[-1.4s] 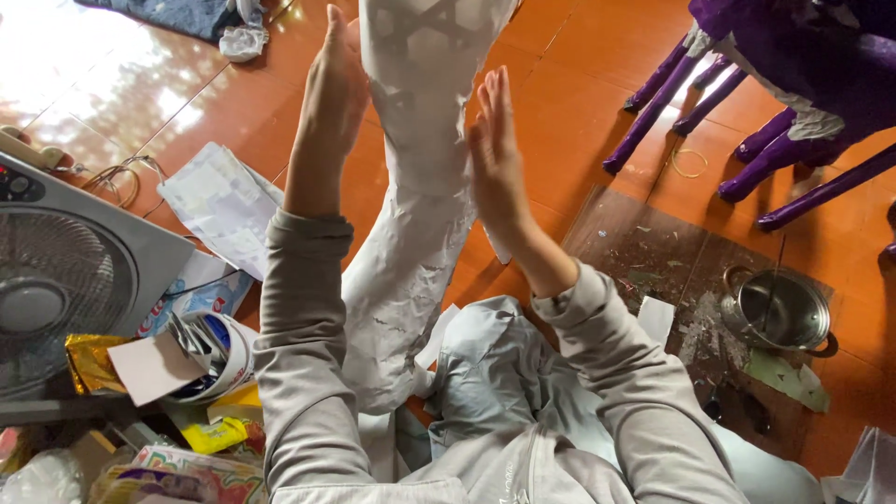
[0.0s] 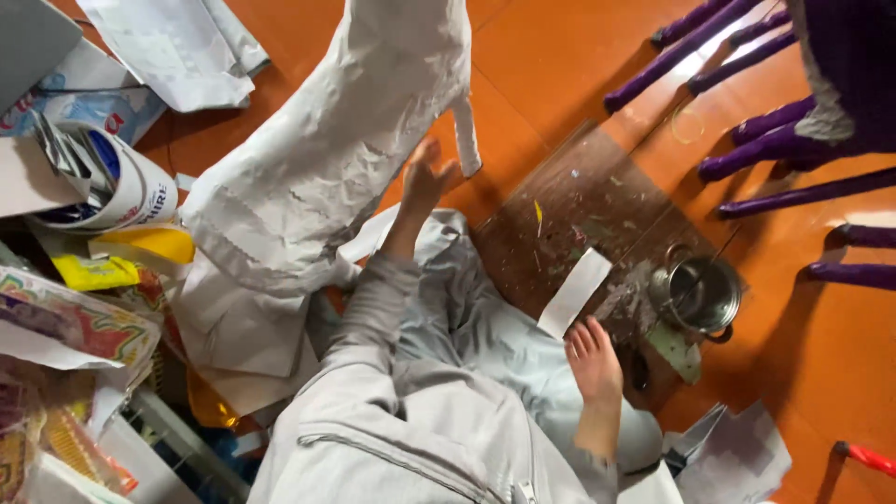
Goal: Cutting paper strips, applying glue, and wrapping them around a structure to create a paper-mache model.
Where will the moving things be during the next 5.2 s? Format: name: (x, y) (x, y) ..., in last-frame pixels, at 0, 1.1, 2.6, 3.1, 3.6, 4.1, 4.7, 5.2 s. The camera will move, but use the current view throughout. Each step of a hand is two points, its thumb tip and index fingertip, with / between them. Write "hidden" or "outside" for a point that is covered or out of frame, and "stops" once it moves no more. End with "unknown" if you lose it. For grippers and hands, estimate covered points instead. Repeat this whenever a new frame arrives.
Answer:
white paper-mache horse: (385, 98) (378, 86) (478, 75) (392, 79) (428, 46) stops
white paper strip: (574, 291) (574, 291) (574, 291) (574, 291) (598, 279) (591, 266) (557, 256) (548, 254)
thin glue brush: (704, 277) (704, 277) (704, 277) (704, 277) hidden hidden (749, 294) (654, 297)
left hand: (461, 163)/(445, 147) (472, 119)/(469, 108) (413, 176)/(409, 142) (393, 168)/(386, 134) (447, 183)/(447, 161) (545, 279)/(546, 286) (531, 271)/(538, 274) (528, 274)/(534, 272)
right hand: (604, 329)/(591, 317) (574, 335)/(564, 327) (547, 319)/(536, 314) (540, 321)/(532, 316) (555, 320)/(568, 314) (550, 298)/(552, 292) (707, 313)/(716, 303) (634, 328)/(630, 313)

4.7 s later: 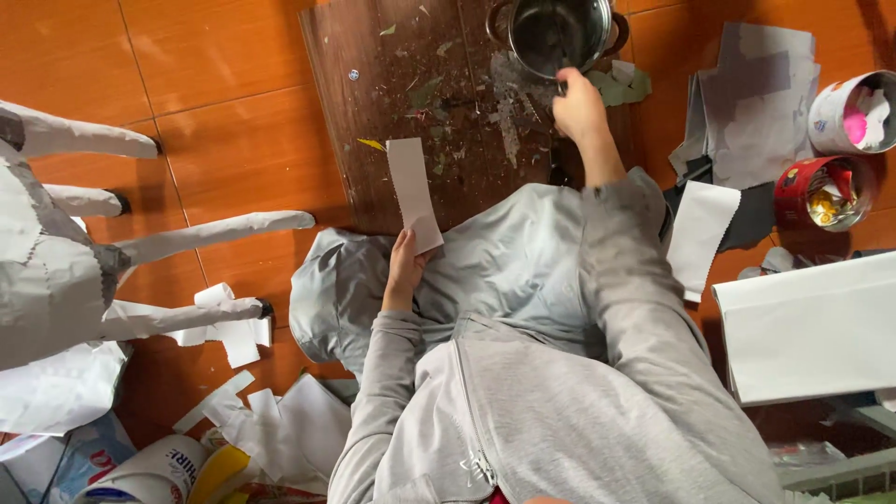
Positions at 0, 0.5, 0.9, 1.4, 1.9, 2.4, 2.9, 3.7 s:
white paper strip: (413, 193) (406, 197) (406, 196) (416, 195) (411, 192) (414, 194) (415, 201) (389, 247)
thin glue brush: (563, 49) (483, 165) (391, 180) (450, 272) (465, 249) (402, 179) (432, 154) hidden
left hand: (410, 228)/(421, 219) (413, 229)/(418, 217) (417, 227)/(423, 217) (418, 223)/(431, 216) (411, 221)/(423, 212) (414, 222)/(430, 214) (418, 226)/(432, 218) (382, 226)/(396, 225)
right hand: (557, 98)/(556, 77) (512, 191)/(500, 181) (452, 198)/(433, 182) (499, 288)/(490, 274) (508, 273)/(501, 259) (443, 201)/(430, 183) (470, 178)/(463, 160) (398, 273)/(375, 263)

